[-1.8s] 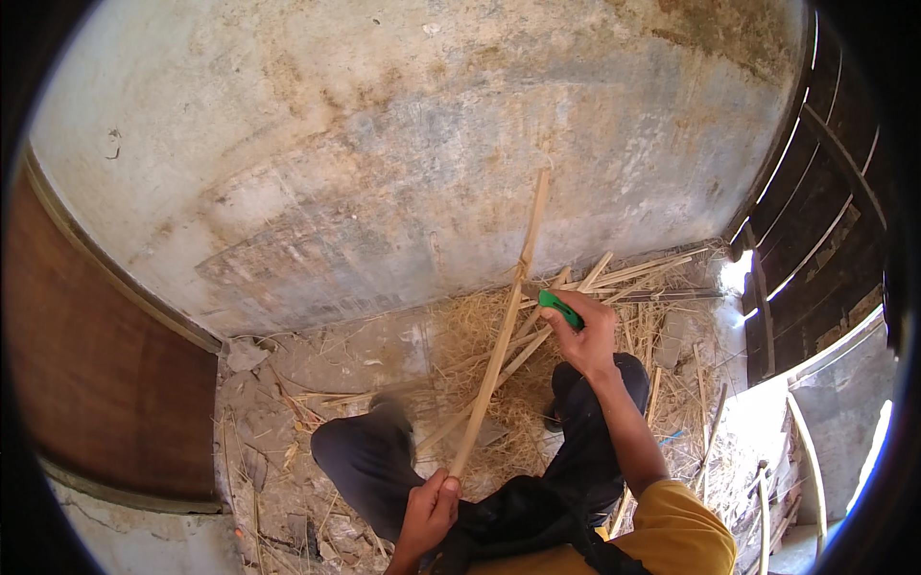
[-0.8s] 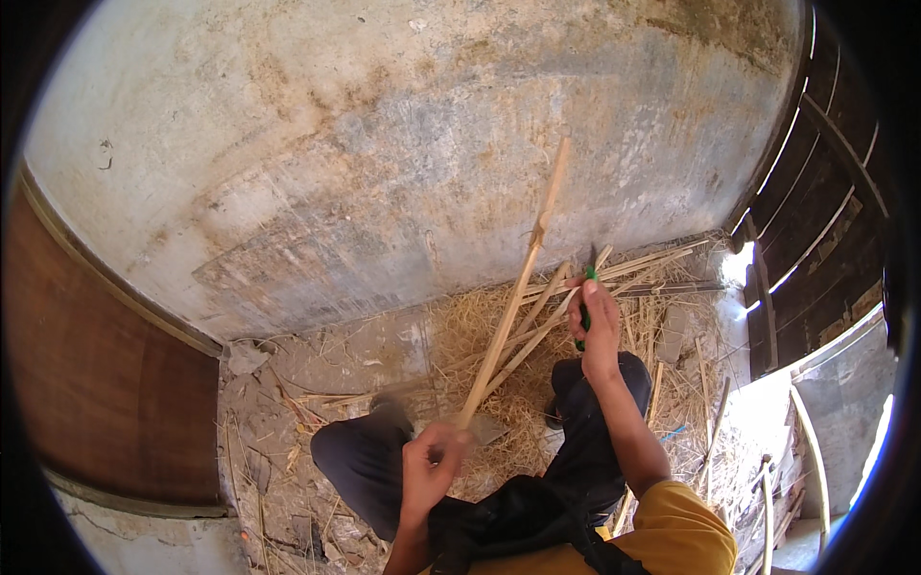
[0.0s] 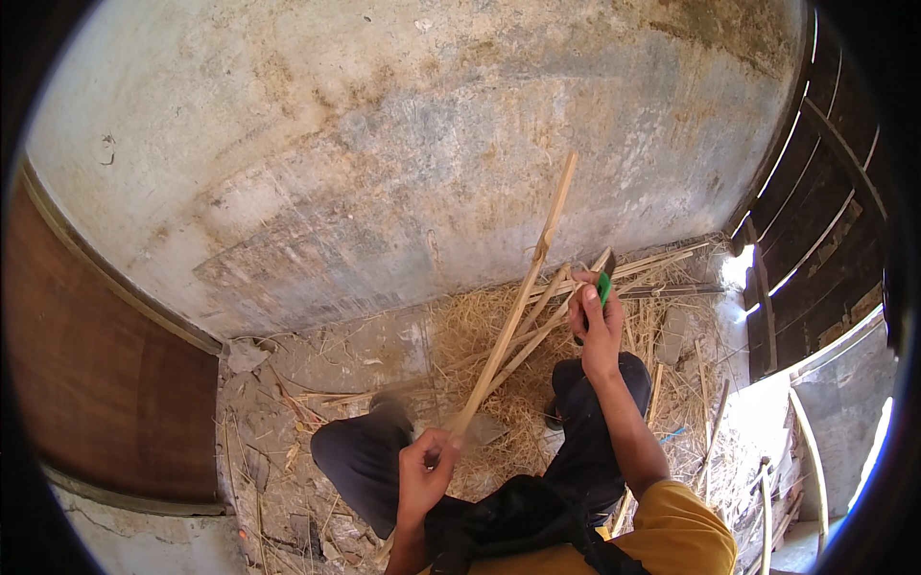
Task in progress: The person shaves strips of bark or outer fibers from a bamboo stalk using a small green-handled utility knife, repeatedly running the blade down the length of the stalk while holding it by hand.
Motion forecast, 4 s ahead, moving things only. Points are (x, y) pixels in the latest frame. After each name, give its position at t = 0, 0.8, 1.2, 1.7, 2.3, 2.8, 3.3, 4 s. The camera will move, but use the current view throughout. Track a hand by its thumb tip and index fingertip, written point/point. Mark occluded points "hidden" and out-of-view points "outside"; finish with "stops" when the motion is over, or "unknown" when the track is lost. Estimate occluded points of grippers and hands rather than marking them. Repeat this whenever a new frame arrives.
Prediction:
long bamboo strip: (508, 328) (470, 331) (395, 342) (433, 309) (514, 307) (523, 305) (497, 294) (493, 262)
green-handled utility knife: (599, 293) (637, 298) (654, 299) (573, 304) (531, 342) (539, 334) (529, 329) (492, 377)
left hand: (459, 440)/(456, 445) (432, 433)/(432, 440) (396, 425)/(402, 435) (409, 428)/(418, 434) (456, 431)/(451, 427) (466, 436)/(458, 420) (451, 433)/(451, 424) (453, 409)/(449, 421)
right hand: (586, 286)/(574, 275) (630, 276)/(623, 277) (653, 274)/(645, 271) (546, 308)/(547, 289) (501, 352)/(499, 331) (506, 350)/(508, 344) (518, 338)/(512, 327) (482, 390)/(488, 366)

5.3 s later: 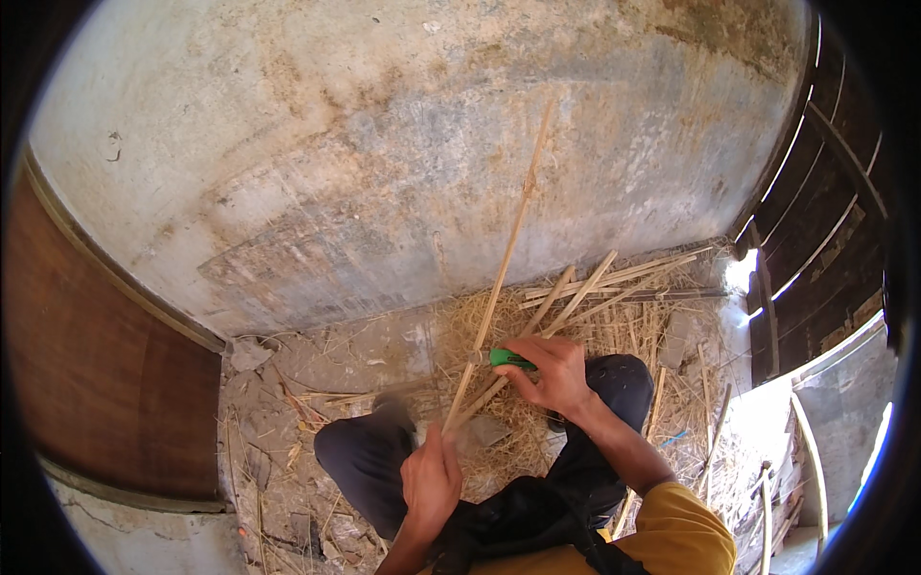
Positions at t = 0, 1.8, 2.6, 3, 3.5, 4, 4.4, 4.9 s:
long bamboo strip: (498, 286) (523, 329) (533, 323) (531, 322) (531, 321) (534, 322) (535, 322) (517, 302)
green-handled utility knife: (508, 359) (561, 313) (570, 313) (568, 314) (566, 313) (565, 315) (571, 313) (549, 328)
left hand: (449, 437)/(443, 438) (444, 463)/(461, 481) (475, 433)/(484, 427) (465, 424)/(472, 419) (471, 429)/(493, 447) (468, 427)/(478, 427) (461, 419)/(462, 410) (464, 421)/(465, 422)
right hand: (500, 369)/(508, 347) (527, 328)/(521, 325) (534, 328)/(529, 325) (533, 329)/(526, 326) (535, 327)/(527, 322) (529, 334)/(522, 318) (536, 322)/(533, 322) (530, 338)/(530, 322)

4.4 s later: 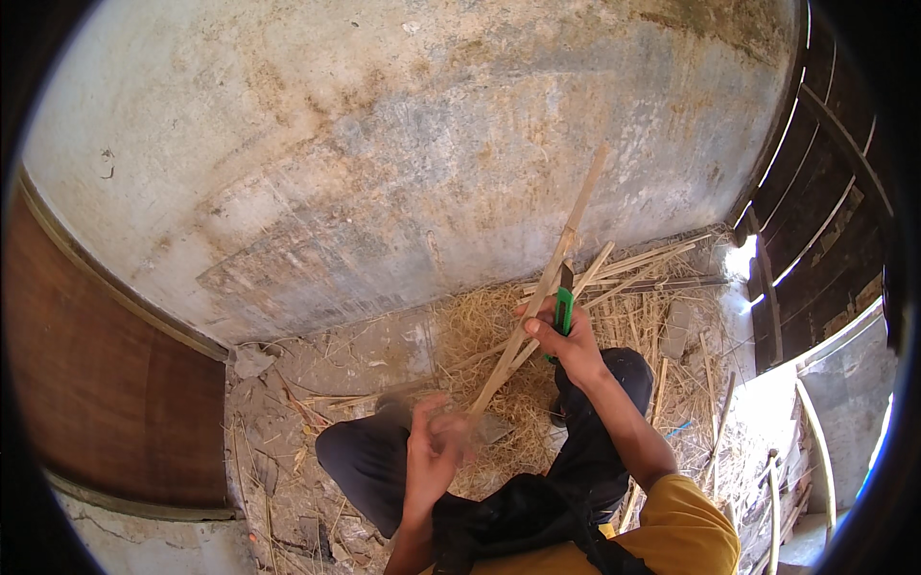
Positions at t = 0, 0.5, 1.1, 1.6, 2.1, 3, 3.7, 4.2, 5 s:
long bamboo strip: (527, 319) (508, 299) (489, 257) (486, 259) (489, 274) (507, 306) (501, 318) (485, 351) (476, 337)
green-handled utility knife: (563, 309) (542, 325) (494, 380) (492, 379) (499, 371) (542, 318) (533, 334) (531, 317) (515, 311)
left hand: (457, 419)/(457, 410) (459, 421)/(461, 421) (452, 408)/(458, 405) (450, 406)/(459, 418) (448, 420)/(459, 418) (456, 448)/(462, 447) (467, 426)/(465, 404) (461, 454)/(463, 437) (448, 447)/(461, 435)
right hand: (527, 319)/(525, 319) (523, 336)/(522, 320) (485, 395)/(486, 368) (484, 393)/(485, 365) (488, 383)/(491, 359) (524, 328)/(533, 304) (521, 340)/(528, 318) (518, 325)/(526, 303) (500, 323)/(487, 319)

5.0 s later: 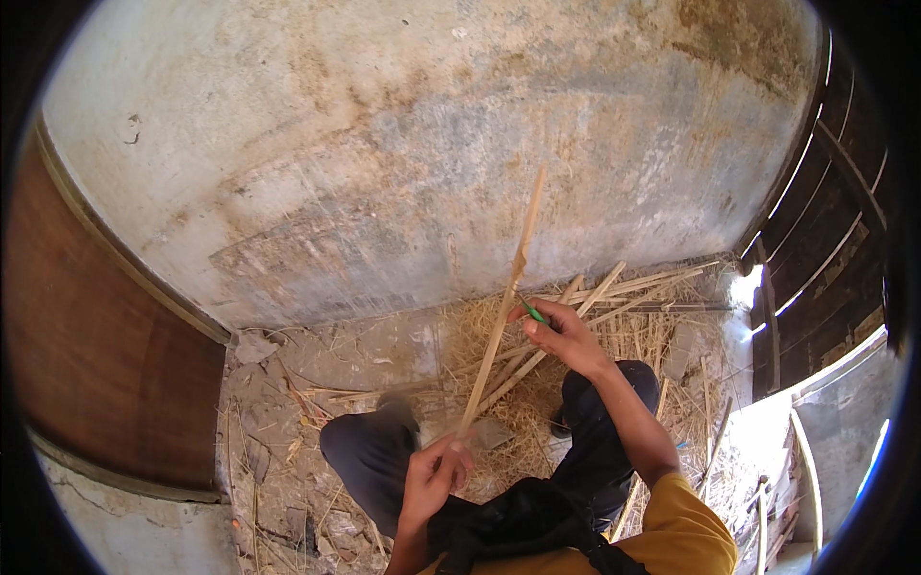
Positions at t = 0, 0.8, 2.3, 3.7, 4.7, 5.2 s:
long bamboo strip: (495, 338) (490, 318) (487, 286) (497, 344) (491, 282) (491, 270)
green-handled utility knife: (537, 315) (565, 300) (502, 370) (549, 309) (504, 370) (501, 376)
left hand: (459, 444)/(472, 433) (460, 426)/(457, 407) (461, 414)/(462, 406) (460, 462)/(458, 450) (460, 414)/(453, 399) (464, 407)/(453, 396)
right hand: (522, 325)/(509, 321) (552, 298)/(533, 298) (491, 383)/(495, 361) (534, 313)/(541, 305) (496, 383)/(498, 359) (494, 389)/(496, 366)

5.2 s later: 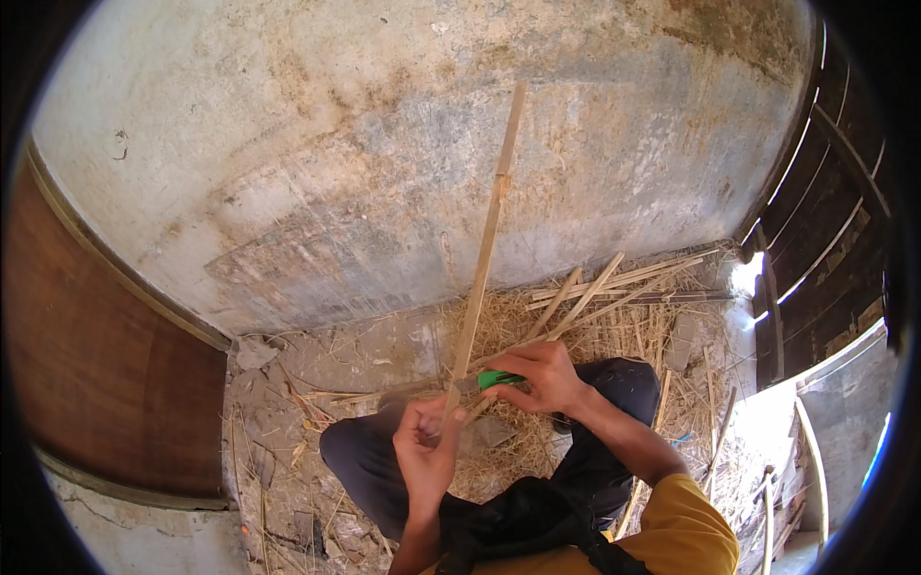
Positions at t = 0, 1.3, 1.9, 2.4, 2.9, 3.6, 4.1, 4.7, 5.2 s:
long bamboo strip: (482, 270) (509, 329) (506, 333) (485, 328) (481, 302) (486, 281) (480, 276) (479, 303) (485, 312)
green-handled utility knife: (497, 378) (561, 296) (554, 301) (543, 306) (505, 362) (495, 388) (491, 390) (507, 360) (518, 347)
left hand: (459, 411)/(448, 400) (466, 464)/(457, 461) (460, 454)/(453, 452) (449, 442)/(454, 446) (445, 431)/(454, 437) (447, 412)/(463, 430) (444, 408)/(463, 427) (442, 425)/(458, 447) (440, 441)/(455, 455)
right hand: (490, 392)/(491, 369) (544, 298)/(550, 290) (540, 306)/(541, 298) (536, 312)/(534, 310) (497, 376)/(500, 357) (488, 403)/(489, 382) (482, 405)/(487, 385) (494, 372)/(503, 354) (504, 356)/(511, 340)

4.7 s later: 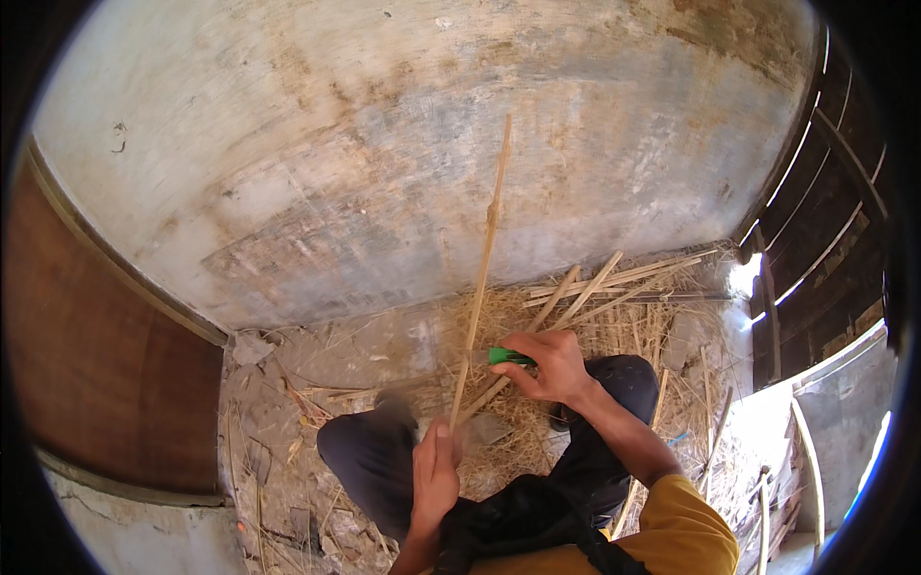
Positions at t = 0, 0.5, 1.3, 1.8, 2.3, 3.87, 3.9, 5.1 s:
long bamboo strip: (478, 299) (484, 309) (487, 308) (509, 304) (498, 294) (512, 268) (511, 268) (493, 287)
green-handled utility knife: (507, 356) (517, 344) (561, 307) (546, 319) (527, 332) (505, 374) (504, 374) (518, 345)
left hand: (441, 422)/(456, 444) (439, 438)/(453, 452) (450, 441)/(452, 456) (475, 422)/(474, 416) (477, 391)/(483, 386) (474, 409)/(477, 393) (473, 409)/(477, 393) (457, 421)/(469, 417)
right hand: (494, 368)/(502, 351) (503, 353)/(510, 336) (529, 319)/(522, 315) (508, 342)/(504, 331) (514, 346)/(511, 331) (494, 390)/(497, 364) (493, 391)/(496, 365) (503, 354)/(514, 336)

